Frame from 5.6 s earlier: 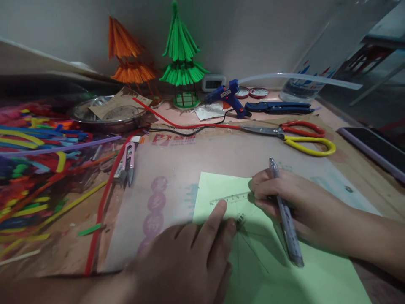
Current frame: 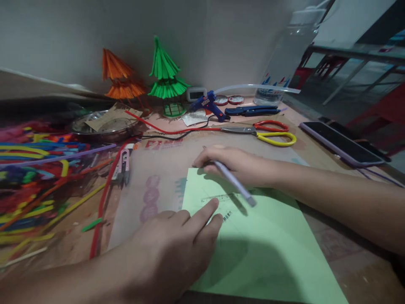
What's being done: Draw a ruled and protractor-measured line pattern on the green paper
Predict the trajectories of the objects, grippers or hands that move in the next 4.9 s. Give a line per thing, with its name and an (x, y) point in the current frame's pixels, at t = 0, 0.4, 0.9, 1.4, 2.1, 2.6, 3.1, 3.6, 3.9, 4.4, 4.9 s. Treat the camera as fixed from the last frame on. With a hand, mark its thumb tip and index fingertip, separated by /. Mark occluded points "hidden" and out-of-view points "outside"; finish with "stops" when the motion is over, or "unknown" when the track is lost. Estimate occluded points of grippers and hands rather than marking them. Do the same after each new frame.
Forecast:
purple mechanical pencil: (233, 181) (219, 182) (223, 175) (243, 169) (261, 131) (224, 159) (238, 142) (239, 151) (238, 153) (235, 153) (232, 160)
clear triangular ruler: hidden (221, 207) (216, 200) (213, 202) (218, 212) stops
green paper sheet: (256, 236) (257, 237) (248, 226) (250, 236) (256, 244) stops
right hand: (202, 170)/(198, 169) (205, 180)/(202, 178) (217, 165)/(215, 163) (228, 170)/(231, 164) (218, 139)/(216, 161) (235, 105)/(226, 153) (256, 90)/(264, 120) (248, 109)/(261, 117) (246, 111)/(259, 118) (249, 110)/(261, 120) (221, 121)/(233, 156)

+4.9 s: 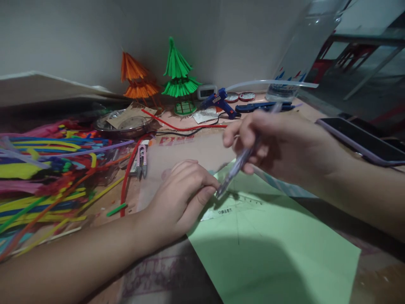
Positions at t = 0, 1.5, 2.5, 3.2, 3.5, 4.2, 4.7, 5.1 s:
purple mechanical pencil: (248, 152) (244, 165) (243, 165) (241, 162) (241, 163) (240, 162) (251, 163) (254, 161)
clear triangular ruler: (230, 204) (229, 198) (224, 196) (222, 193) (222, 194) (221, 178) (226, 177) (227, 175)
green paper sheet: (268, 236) (268, 236) (268, 236) (268, 236) (268, 229) (248, 220) (244, 221) (244, 221)
left hand: (211, 186)/(215, 196) (225, 221)/(228, 216) (195, 222)/(210, 181) (200, 196)/(200, 176) (196, 213)/(210, 187) (209, 185)/(212, 181) (201, 196)/(222, 188) unknown
right hand: (239, 115)/(249, 149) (244, 202)/(242, 182) (241, 193)/(241, 183) (242, 185)/(239, 182) (241, 184)/(239, 181) (240, 179)/(236, 178) (248, 178)/(248, 179) (254, 176)/(253, 179)

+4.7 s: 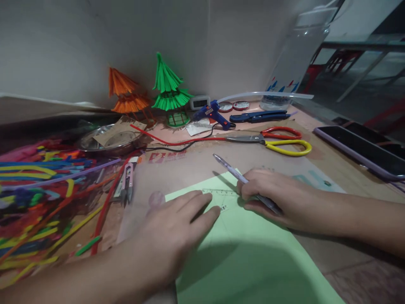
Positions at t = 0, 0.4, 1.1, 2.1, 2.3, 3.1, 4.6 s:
right hand: (244, 202)/(244, 204) (251, 198)/(250, 203) (255, 201)/(250, 205) stops

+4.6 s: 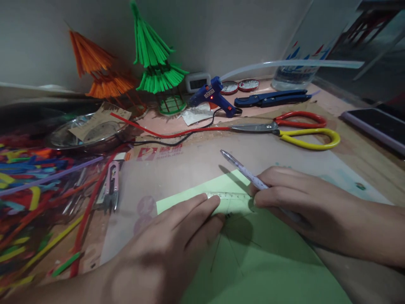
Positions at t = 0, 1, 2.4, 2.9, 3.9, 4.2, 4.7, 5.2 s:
purple mechanical pencil: (261, 186) hidden (249, 154) (266, 168) (262, 174) (271, 161) (252, 133) (248, 131)
clear triangular ruler: (225, 205) (228, 204) (227, 207) (227, 210) (225, 209) (226, 209) (222, 222) (218, 221)
green paper sheet: (250, 253) (250, 253) (250, 253) (250, 253) (250, 253) (250, 253) (250, 253) (248, 262)
left hand: (192, 241)/(222, 218) (188, 241)/(224, 215) (188, 248)/(219, 215) (194, 244)/(219, 214) (206, 251)/(229, 217) (204, 256)/(227, 219) (213, 248)/(221, 246) (182, 212)/(179, 190)

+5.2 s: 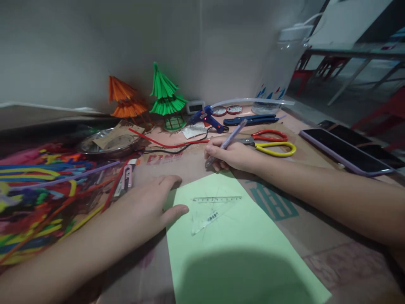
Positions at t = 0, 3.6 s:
purple mechanical pencil: (228, 142) (260, 200)
clear triangular ruler: (209, 210) (218, 203)
green paper sheet: (231, 238) (216, 223)
left hand: (181, 202)/(179, 187) (205, 220)/(214, 206)
right hand: (199, 148)/(207, 159) (236, 196)/(246, 205)

